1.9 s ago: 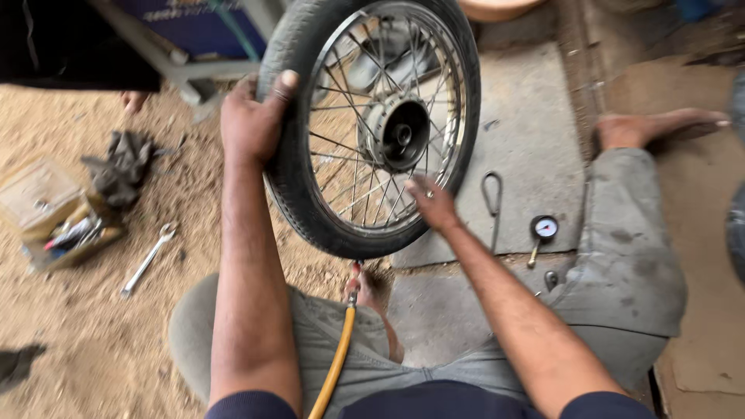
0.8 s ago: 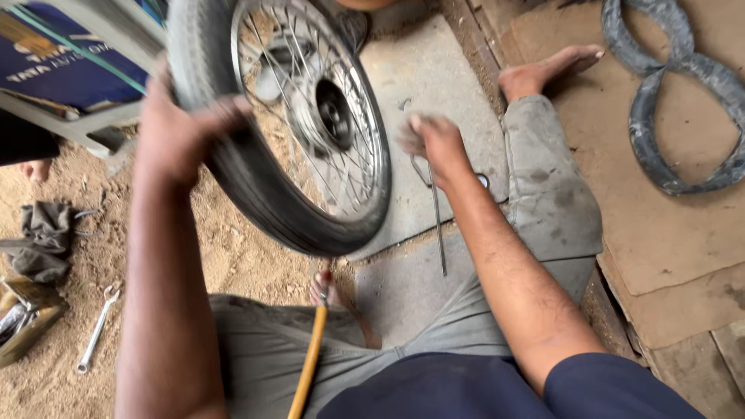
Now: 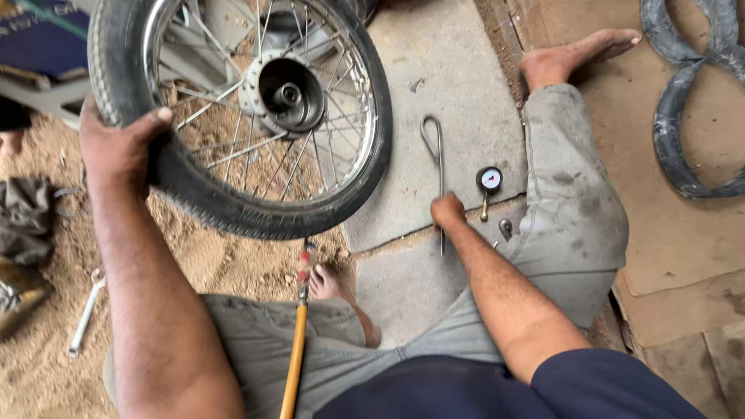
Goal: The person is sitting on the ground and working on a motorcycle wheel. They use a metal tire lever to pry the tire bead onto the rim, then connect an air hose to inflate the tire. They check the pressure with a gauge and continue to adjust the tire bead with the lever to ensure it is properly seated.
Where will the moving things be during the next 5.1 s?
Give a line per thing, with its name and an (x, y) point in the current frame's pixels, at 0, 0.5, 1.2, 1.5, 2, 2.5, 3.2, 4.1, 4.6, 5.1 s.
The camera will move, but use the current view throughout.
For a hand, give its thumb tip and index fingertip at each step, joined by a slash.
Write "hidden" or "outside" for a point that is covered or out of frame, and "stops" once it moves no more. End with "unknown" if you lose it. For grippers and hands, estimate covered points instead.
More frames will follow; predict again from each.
spoked motorcycle wheel with tire: (250, 95) (267, 97) (246, 109) (244, 109) (254, 100) (253, 99) (266, 100) (267, 84) stops
metal tire lever with loop handle: (441, 182) (446, 159) (412, 149) (393, 143) (472, 114) (653, 47) hidden (457, 77) (440, 121) (423, 159)
left hand: (170, 118)/(110, 90) (211, 138)/(157, 133) (154, 111)/(119, 122) (151, 111)/(111, 124) (158, 107)/(129, 112) (158, 107)/(121, 116) (169, 112)/(142, 113) (166, 103)/(135, 112) (166, 104)/(138, 111) (168, 109)/(144, 115)
right hand: (437, 198)/(444, 197) (449, 178)/(441, 180) (497, 91)/(478, 104) (408, 166)/(413, 173) (455, 143)/(480, 122) (488, 101)/(473, 116) (485, 133)/(473, 120) (442, 140)/(433, 161) (431, 144)/(424, 174) (432, 140)/(421, 167)

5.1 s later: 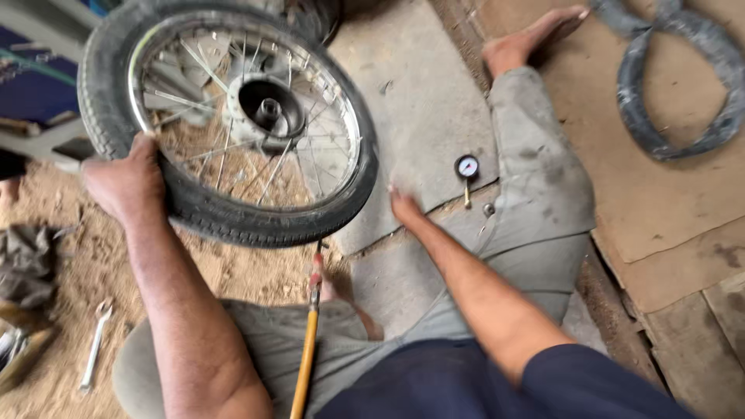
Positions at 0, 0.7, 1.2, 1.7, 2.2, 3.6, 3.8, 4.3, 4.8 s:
spoked motorcycle wheel with tire: (236, 116) (243, 110) (238, 110) (243, 116) (235, 109) (237, 120) (244, 118) (243, 118) (252, 127)
metal tire lever with loop handle: (383, 157) (395, 93) (385, 130) (447, 91) (547, 28) (515, 36) (392, 119) (400, 132) (410, 123)
left hand: (146, 145)/(124, 154) (144, 140)/(117, 153) (147, 138)/(124, 153) (154, 145)/(120, 162) (149, 146)/(102, 159) (150, 157)/(111, 168) (159, 146)/(104, 170) (149, 148)/(105, 155) (168, 161)/(134, 165)
right hand: (396, 144)/(391, 170) (404, 146)/(402, 169) (387, 179)/(384, 211) (404, 139)/(400, 166) (454, 105)/(468, 96) (420, 133)/(409, 138) (399, 159)/(398, 186) (405, 174)/(401, 193) (410, 167)/(409, 187)

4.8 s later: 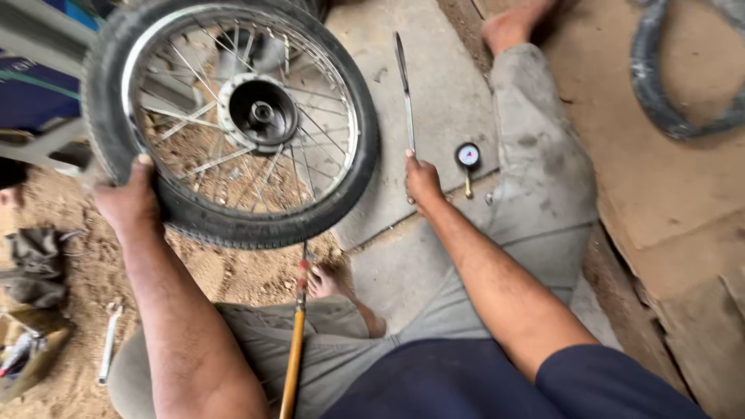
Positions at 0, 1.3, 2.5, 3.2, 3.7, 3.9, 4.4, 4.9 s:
spoked motorcycle wheel with tire: (240, 114) (273, 138) (308, 152) (313, 153) (313, 156) (317, 152) (328, 151) (328, 151)
metal tire lever with loop handle: (407, 105) (419, 170) hidden hidden hidden hidden hidden hidden
small metal valve tool: (475, 227) (475, 227) (475, 227) (475, 238) (368, 254) (342, 214) (332, 210) hidden
left hand: (152, 155)/(117, 159) (190, 187)/(160, 220) (350, 213)/(335, 205) (349, 234)/(345, 225) (346, 235)/(339, 220) (347, 231)/(343, 214) (345, 225)/(345, 221) (343, 223)/(340, 220)
right hand: (408, 151)/(408, 173) (409, 148)/(397, 169) (497, 160)/(496, 159) (489, 229)/(493, 225) (383, 231)/(384, 233) (356, 203)/(356, 202) (348, 205)/(357, 203) (351, 209)/(360, 205)

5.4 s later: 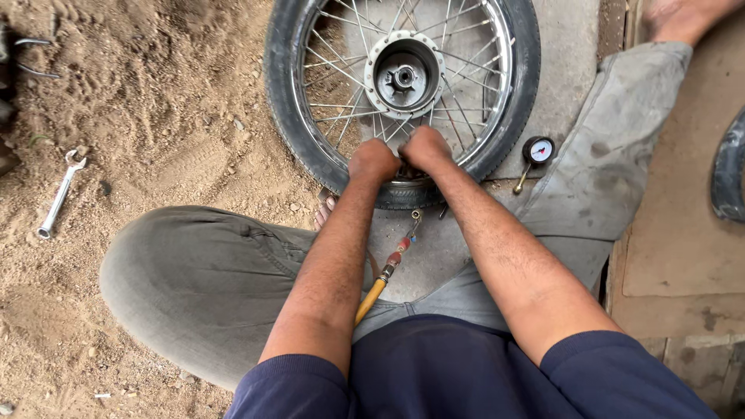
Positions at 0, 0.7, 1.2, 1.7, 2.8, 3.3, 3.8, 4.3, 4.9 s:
left hand: (396, 159)/(380, 154) (394, 164)/(376, 158) (389, 165)/(378, 161) (389, 167)/(378, 160) (386, 162)/(379, 157) (318, 133)/(259, 111) (317, 136)/(263, 124) (330, 124)/(277, 88) (387, 151)/(377, 146)

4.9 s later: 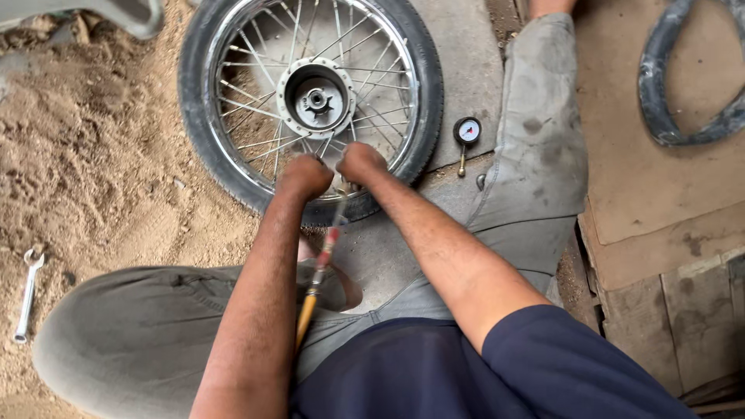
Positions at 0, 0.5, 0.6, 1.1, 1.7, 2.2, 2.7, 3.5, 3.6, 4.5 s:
spoked motorcycle wheel with tire: (313, 98) (320, 95) (320, 96) (303, 115) (305, 106) (306, 99) (304, 104) (301, 97) stops
straight steel tire lever: (481, 182) (481, 182) (481, 182) (481, 182) (481, 182) (491, 220) (450, 200) (327, 202) (303, 243) (301, 237)
left hand: (326, 173)/(318, 171) (335, 179)/(335, 158) (337, 172)/(338, 163) (335, 163)/(325, 175) (342, 154)/(338, 178) (343, 154)/(338, 179) (339, 157)/(337, 181) (335, 154)/(335, 172) stops
right hand: (340, 167)/(346, 167) (342, 163)/(350, 169) (346, 163)/(352, 171) (336, 171)/(344, 180) (488, 128)/(501, 126) (479, 192)/(492, 183) (445, 141)/(445, 140) (380, 121)/(394, 130) (384, 126)/(399, 131) (392, 140)/(395, 128)

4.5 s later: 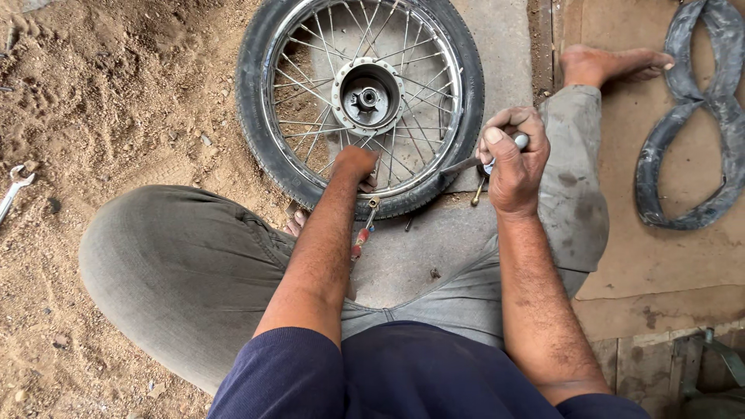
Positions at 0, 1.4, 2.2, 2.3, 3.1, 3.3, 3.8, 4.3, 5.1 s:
spoked motorcycle wheel with tire: (363, 97) (363, 97) (364, 97) (363, 98) (362, 99) (362, 98) (360, 98) (344, 101) (361, 93)
straight steel tire lever: (475, 161) (504, 161) (509, 161) (511, 161) (514, 159) (513, 159) (624, 148) (607, 151) (378, 188)
left hand: (380, 151)/(373, 171) (376, 154)/(372, 171) (376, 154)/(371, 172) (376, 155)/(371, 173) (375, 155)/(371, 173) (375, 156)/(370, 173) (374, 155)/(372, 173) (365, 156)/(352, 166) (377, 147)/(367, 164)
right hand: (493, 132)/(497, 124) (511, 138)/(514, 130) (516, 137)/(521, 129) (517, 138)/(521, 130) (524, 137)/(528, 131) (521, 138)/(522, 142) (709, 163)/(673, 167) (659, 167)/(625, 180) (393, 181)/(385, 188)

